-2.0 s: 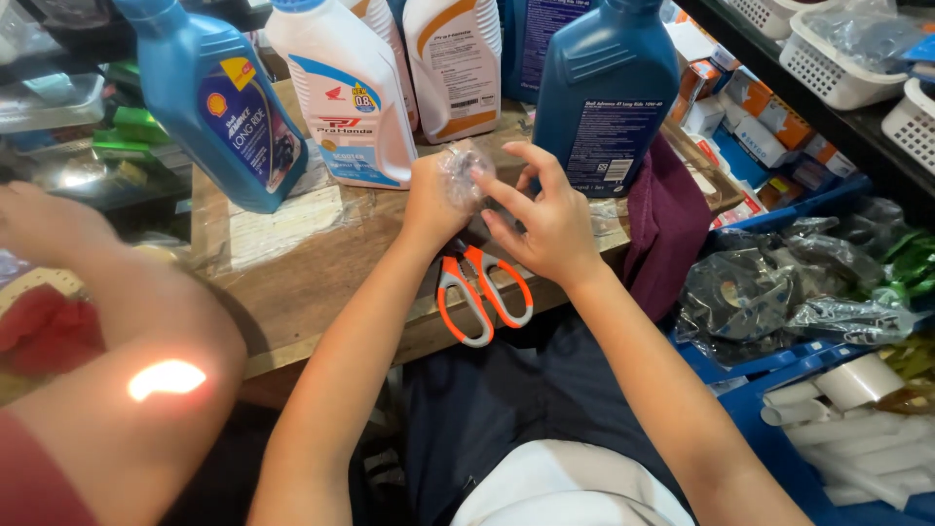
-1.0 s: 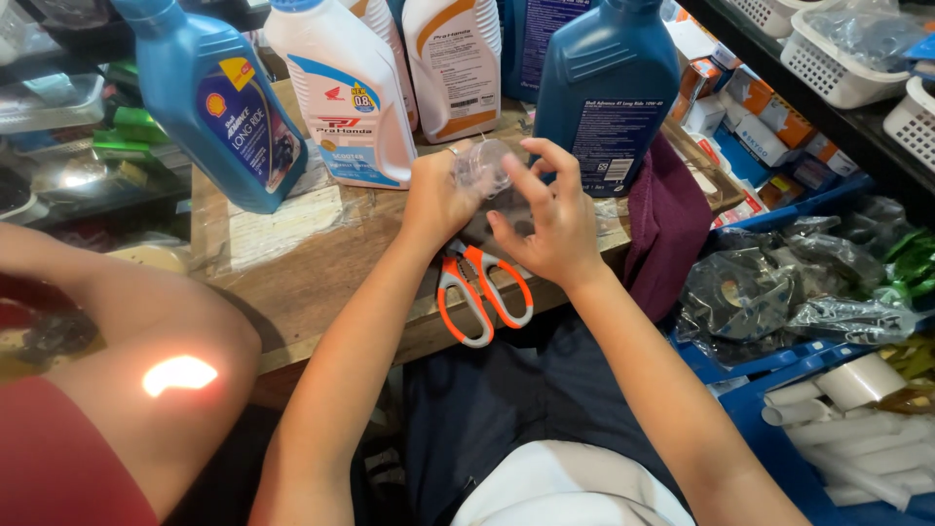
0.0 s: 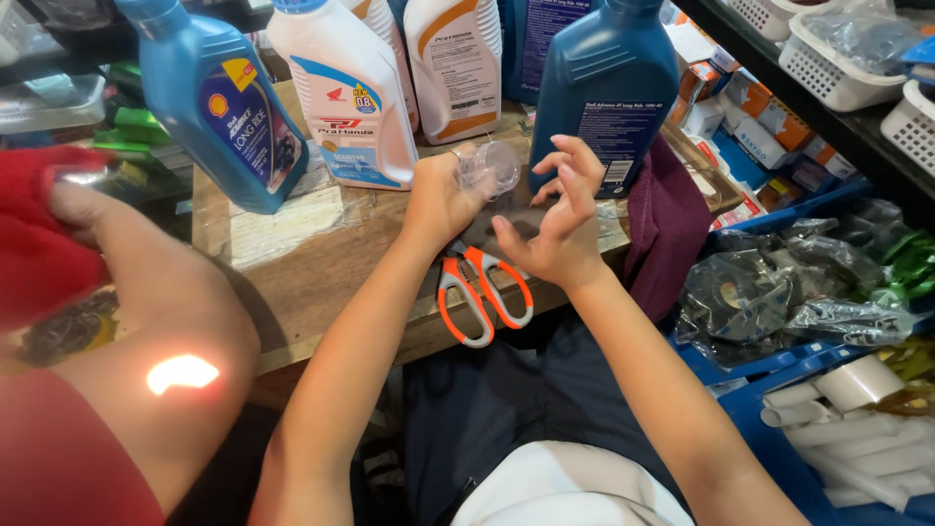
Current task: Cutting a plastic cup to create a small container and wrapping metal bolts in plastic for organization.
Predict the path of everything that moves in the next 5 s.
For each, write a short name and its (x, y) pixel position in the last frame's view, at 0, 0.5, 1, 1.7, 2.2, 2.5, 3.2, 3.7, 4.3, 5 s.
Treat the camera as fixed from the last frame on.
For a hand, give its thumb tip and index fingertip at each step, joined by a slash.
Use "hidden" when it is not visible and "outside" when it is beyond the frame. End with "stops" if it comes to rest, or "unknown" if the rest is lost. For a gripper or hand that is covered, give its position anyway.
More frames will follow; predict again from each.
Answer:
clear plastic cup with plastic wrap and bolts: (489, 171) (489, 172) (491, 172) (490, 175) (485, 176) (487, 180) (473, 176) (497, 175) (521, 157) (518, 161)
left hand: (499, 177)/(481, 178) (500, 180)/(482, 174) (498, 175)/(482, 176) (496, 179)/(481, 175) (497, 183)/(480, 176) (499, 186)/(485, 181) (493, 176)/(479, 185) (503, 189)/(484, 179) (466, 182)/(455, 156) (448, 149)/(437, 133)
right hand: (495, 214)/(562, 160) (497, 205)/(510, 161) (504, 214)/(562, 159) (494, 220)/(543, 166) (499, 218)/(549, 159) (483, 224)/(480, 177) (472, 225)/(482, 155) (502, 197)/(519, 136) (523, 185)/(561, 130) (524, 182)/(548, 129)

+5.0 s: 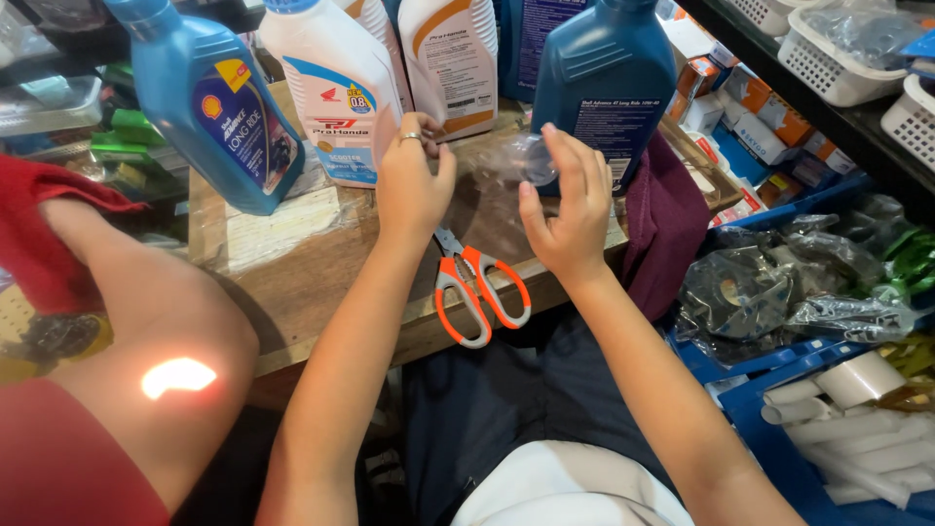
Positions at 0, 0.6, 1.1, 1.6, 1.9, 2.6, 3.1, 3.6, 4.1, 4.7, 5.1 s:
clear plastic cup with plastic wrap and bolts: (514, 159) (500, 194) (498, 187) (495, 179) (496, 176) (486, 181) (487, 181) (484, 170) (477, 153) (476, 157) (485, 163)
left hand: (444, 147)/(433, 132) (533, 250)/(528, 169) (512, 231)/(509, 218) (500, 204)/(491, 182) (484, 188)/(474, 183) (474, 175)/(454, 182) (474, 160)/(458, 176) (466, 164)/(445, 189) (502, 195)/(486, 222) (505, 211)/(497, 228) (516, 219)/(503, 230)
right hand: (520, 181)/(543, 127) (507, 193)/(504, 152) (507, 191)/(504, 149) (501, 198)/(503, 149) (503, 198)/(508, 149) (495, 207)/(499, 162) (492, 208)/(500, 157) (484, 237)/(507, 155) (507, 206)/(512, 162) (509, 210)/(486, 161) (491, 221)/(484, 172)

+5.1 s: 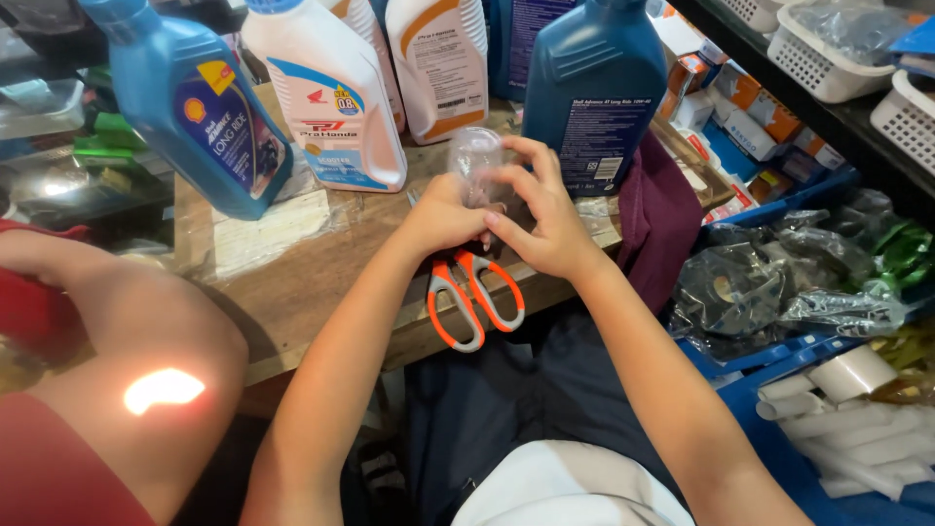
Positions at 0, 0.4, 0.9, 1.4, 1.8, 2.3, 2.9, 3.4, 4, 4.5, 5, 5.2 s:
clear plastic cup with plastic wrap and bolts: (475, 162) (486, 172) (480, 162) (481, 163) (480, 163) (478, 166) (472, 159) (468, 155) (469, 183) (491, 136) (457, 125) (467, 130)
left hand: (507, 218)/(494, 229) (505, 225)/(490, 243) (503, 211)/(496, 228) (505, 206)/(499, 214) (500, 209)/(502, 203) (497, 211)/(502, 209) (493, 203)/(495, 216) (494, 201)/(490, 219) (484, 188)/(465, 197) (503, 164)/(491, 171) (491, 163)/(486, 173) (501, 174)/(495, 176)
right hand: (482, 220)/(474, 171) (487, 227)/(475, 196) (484, 228)/(472, 180) (486, 242)/(490, 157) (473, 244)/(475, 166) (475, 235)/(473, 183) (481, 225)/(471, 182) (503, 197)/(488, 185) (490, 198)/(480, 168) (498, 174)/(500, 127) (496, 158)/(483, 148) (492, 161)/(483, 150)

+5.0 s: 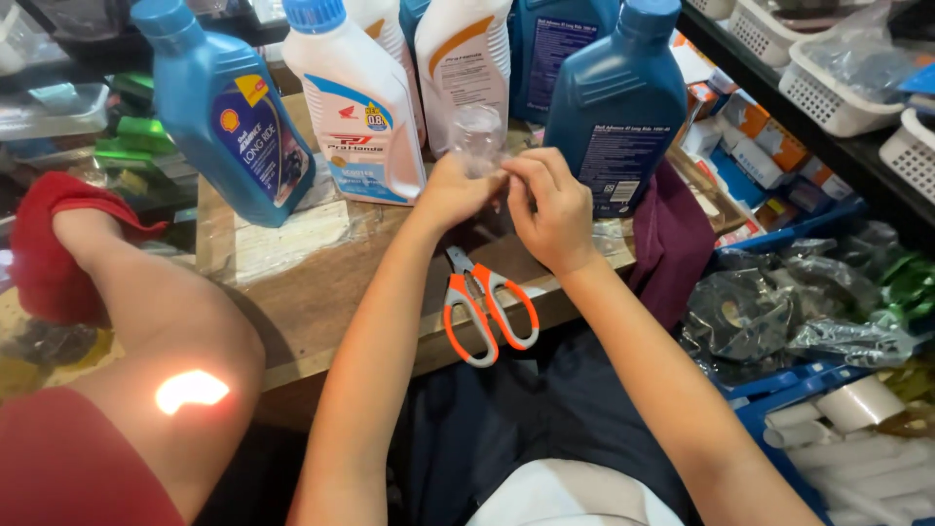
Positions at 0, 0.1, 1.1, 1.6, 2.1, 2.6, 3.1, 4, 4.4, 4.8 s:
clear plastic cup with plastic wrap and bolts: (476, 139) (485, 144) (490, 146) (486, 148) (486, 144) (472, 139) (468, 141) (503, 200) (507, 169) (493, 199)
left hand: (506, 177)/(501, 186) (516, 188)/(509, 190) (484, 124)/(482, 99) (487, 121)/(492, 96) (444, 99)/(472, 97) (421, 94)/(456, 102) (421, 93)/(466, 95) (504, 126)/(528, 148) (488, 149)/(496, 116) (478, 176)/(507, 112)
right hand: (515, 172)/(503, 162) (510, 175)/(502, 164) (523, 173)/(511, 141) (503, 188)/(500, 174) (498, 197)/(498, 195) (518, 197)/(507, 200) (505, 187)/(522, 189) (529, 166)/(545, 198) (526, 175)/(560, 156) (514, 184)/(514, 182)

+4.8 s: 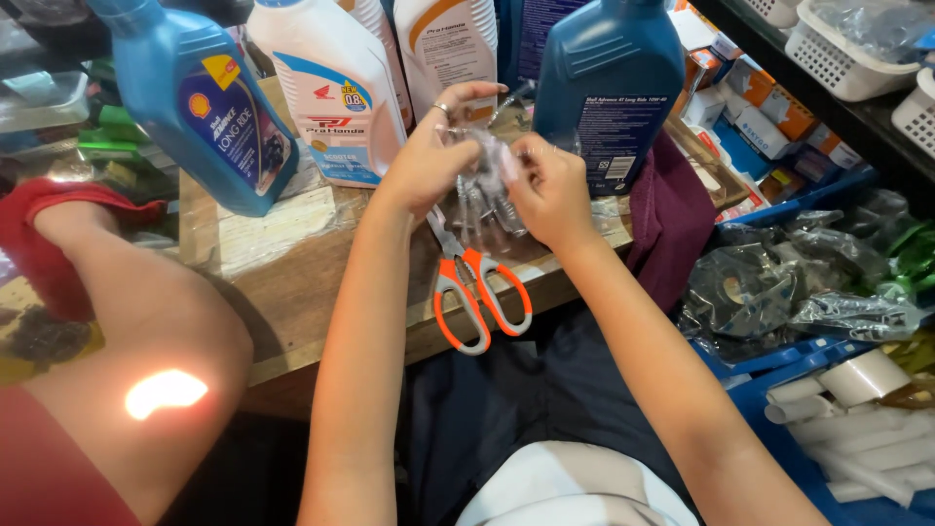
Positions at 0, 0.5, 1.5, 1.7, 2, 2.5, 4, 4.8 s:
clear plastic cup with plastic wrap and bolts: (485, 183) (459, 172) (468, 169) (474, 175) (487, 172) (483, 179) (467, 192) (485, 181)
left hand: (469, 160)/(497, 90) (482, 131)/(475, 116) (466, 133)/(474, 113) (469, 126)/(473, 119) (460, 110)/(462, 123) (465, 108)/(473, 106) (459, 99)/(486, 103) (425, 82)/(451, 82)
right hand: (507, 166)/(507, 165) (484, 173)/(501, 159) (486, 169)/(498, 157) (498, 159)/(498, 161) (510, 149)/(511, 191) (505, 176)/(503, 142) (492, 174)/(496, 122) (518, 171)/(525, 153)

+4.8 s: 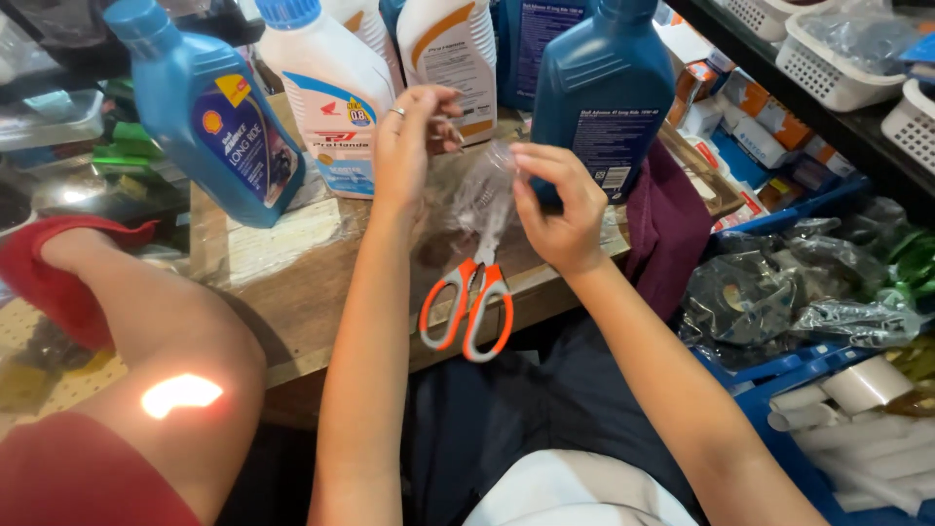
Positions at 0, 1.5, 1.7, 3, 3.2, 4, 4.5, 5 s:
clear plastic cup with plastic wrap and bolts: (484, 190) (517, 159) (517, 158) (517, 170) (514, 169) (511, 159) (504, 167) (500, 145)
left hand: (426, 95)/(450, 95) (487, 134)/(478, 121) (473, 119)/(500, 142) (416, 93)/(454, 86) (511, 171)/(513, 161) (465, 115)/(486, 87) (505, 152)/(483, 87) (502, 198)/(515, 107)
right hand: (516, 181)/(522, 163) (550, 161)/(558, 147) (545, 162)/(553, 147) (545, 163)/(555, 146) (544, 166)/(553, 148) (539, 164)/(547, 149) (505, 183)/(509, 177) (515, 178)/(523, 142)

